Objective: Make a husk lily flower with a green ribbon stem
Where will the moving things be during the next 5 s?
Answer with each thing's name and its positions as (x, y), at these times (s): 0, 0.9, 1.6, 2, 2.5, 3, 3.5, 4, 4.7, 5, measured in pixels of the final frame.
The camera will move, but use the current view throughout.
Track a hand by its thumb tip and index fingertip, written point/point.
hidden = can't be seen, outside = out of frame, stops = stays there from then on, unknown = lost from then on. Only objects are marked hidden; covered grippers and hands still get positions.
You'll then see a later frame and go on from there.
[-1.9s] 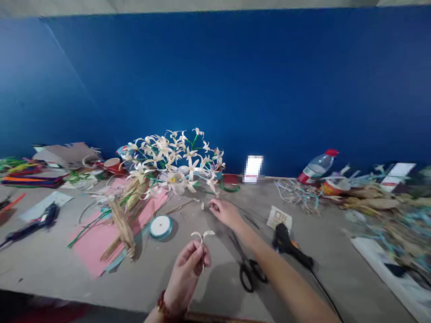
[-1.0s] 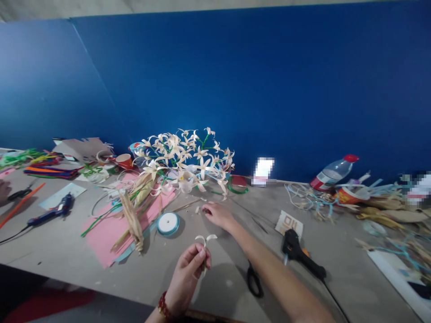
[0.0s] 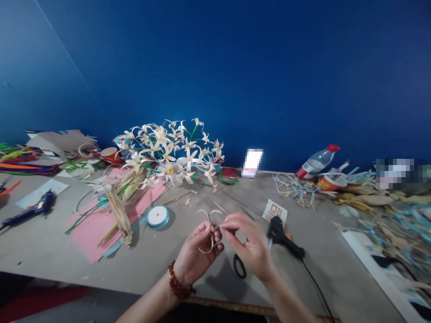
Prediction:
left hand: (211, 228)/(211, 231) (217, 234)/(216, 239) (217, 234)/(217, 239) (217, 235)/(217, 240) (216, 237)/(216, 240) (215, 236)/(212, 234) (214, 236)/(213, 235) stops
right hand: (227, 230)/(222, 230) (229, 228)/(224, 228) (227, 228)/(221, 227) (227, 228)/(221, 226) (229, 233)/(227, 231) (224, 243)/(217, 234) (223, 245)/(216, 233) (225, 244)/(217, 234) stops

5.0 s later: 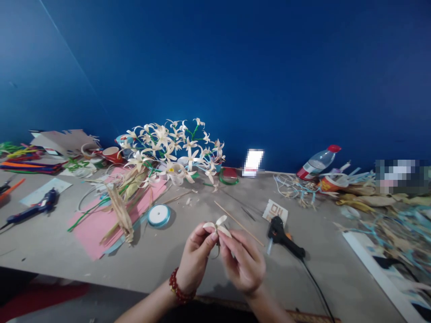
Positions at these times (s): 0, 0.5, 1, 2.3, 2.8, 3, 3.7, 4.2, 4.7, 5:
cream husk lily flower: (216, 226) (214, 228) (210, 231) (205, 224) (215, 229) (217, 229) (221, 241) (223, 229) (220, 223) (221, 224)
curled husk petal: (225, 231) (222, 233) (219, 235) (219, 228) (223, 234) (226, 234) (228, 248) (230, 234) (229, 226) (229, 226)
black hot glue gun: (281, 234) (281, 234) (281, 234) (281, 234) (281, 234) (283, 235) (290, 228) (327, 230) (262, 271) (250, 259)
left hand: (216, 234)/(215, 235) (212, 235)/(213, 237) (207, 235)/(209, 239) (204, 230)/(204, 231) (212, 236)/(211, 236) (215, 235)/(214, 235) (217, 243)/(217, 245) (219, 236)/(219, 238) (219, 231)/(219, 236) (220, 232)/(220, 237)
right hand: (225, 244)/(218, 235) (230, 240)/(223, 233) (223, 240)/(215, 232) (222, 225)/(222, 225) (263, 233)/(259, 218) (289, 244)/(288, 227) (293, 237)/(288, 228) (325, 230)/(305, 228) (250, 277)/(248, 265) (241, 266)/(238, 257)

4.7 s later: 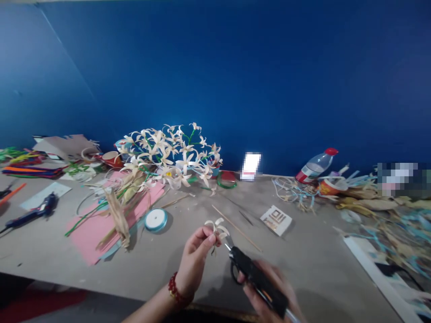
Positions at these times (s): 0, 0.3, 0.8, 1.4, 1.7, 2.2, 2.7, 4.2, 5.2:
black hot glue gun: (256, 277) (244, 265) (242, 263) (242, 266) (241, 266) (239, 264) (239, 263) (282, 243) (282, 243)
right hand: (245, 284)/(243, 271) (236, 272)/(233, 263) (239, 266)/(233, 264) (237, 268)/(233, 267) (237, 269)/(234, 269) (237, 267)/(234, 269) (236, 264)/(234, 267) (227, 242)/(222, 242) (231, 237)/(227, 238)

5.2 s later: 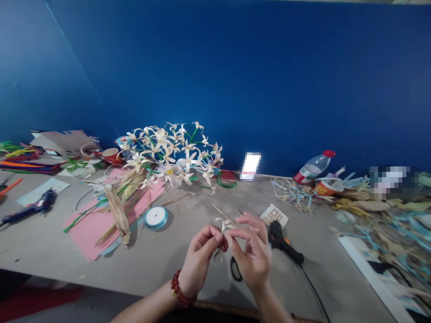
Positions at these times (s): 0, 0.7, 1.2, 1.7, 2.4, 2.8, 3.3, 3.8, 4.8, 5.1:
cream husk lily flower: (224, 229) (224, 228) (224, 228) (221, 233) (226, 245) (226, 248) (225, 243) (224, 243) (223, 228) (218, 227)
left hand: (221, 234)/(221, 242) (221, 235)/(221, 242) (222, 235)/(221, 243) (218, 237)/(218, 241) (220, 245)/(223, 252) (220, 247)/(223, 255) (220, 245)/(220, 251) (220, 245)/(220, 253) (222, 237)/(221, 241) (218, 234)/(219, 239)
right hand: (232, 234)/(229, 235) (232, 231)/(229, 231) (231, 232)/(229, 232) (236, 246)/(236, 245) (231, 247)/(229, 249) (232, 249)/(232, 251) (232, 246)/(231, 247) (227, 244)/(229, 245) (231, 235)/(229, 234) (229, 230)/(229, 232)

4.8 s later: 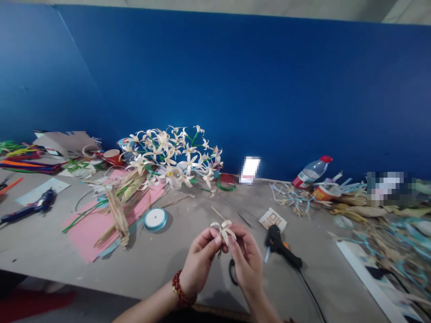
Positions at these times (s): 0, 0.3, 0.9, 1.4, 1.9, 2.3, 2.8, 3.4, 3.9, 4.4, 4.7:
cream husk lily flower: (222, 230) (217, 229) (213, 229) (211, 231) (204, 236) (212, 237) (210, 229) (198, 210) (220, 245) (216, 239) (198, 213)
left hand: (221, 239)/(220, 243) (218, 236)/(218, 241) (215, 236)/(216, 242) (207, 235)/(206, 240) (203, 236)/(205, 239) (210, 236)/(212, 239) (207, 228)/(207, 230) (198, 217)/(200, 218) (212, 246)/(215, 249) (210, 243)/(213, 245) (200, 220)/(200, 225)
right hand: (231, 237)/(228, 236) (228, 232)/(228, 234) (236, 227)/(231, 235) (233, 242)/(228, 249) (249, 246)/(249, 254) (252, 240)/(253, 255) (219, 231)/(221, 238) (213, 228)/(211, 211) (224, 215)/(221, 216) (190, 197)/(190, 193) (214, 218)/(213, 219)

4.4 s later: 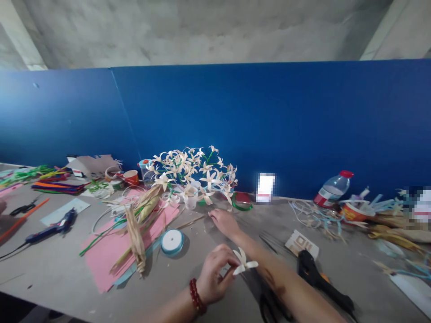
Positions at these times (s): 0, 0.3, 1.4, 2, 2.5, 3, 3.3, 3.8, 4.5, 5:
cream husk lily flower: (244, 264) (220, 233) (234, 245) (233, 244) (236, 244) (229, 236) stops
black hot glue gun: (315, 274) (315, 274) (313, 273) (333, 249) (339, 254) (256, 265) stops
left hand: (237, 269)/(241, 272) (223, 241)/(223, 247) (236, 254)/(231, 254) (236, 252)/(232, 255) (239, 253)/(235, 257) (232, 245)/(228, 249) (235, 247)/(231, 251) stops
right hand: (208, 217)/(207, 213) (237, 239)/(235, 241) (319, 284)/(318, 275) (338, 253)/(326, 251) (322, 258)/(319, 258) (252, 267)/(251, 266) (251, 268)/(253, 268) (252, 266)/(255, 270) (253, 268)/(257, 274) (254, 268)/(258, 275)

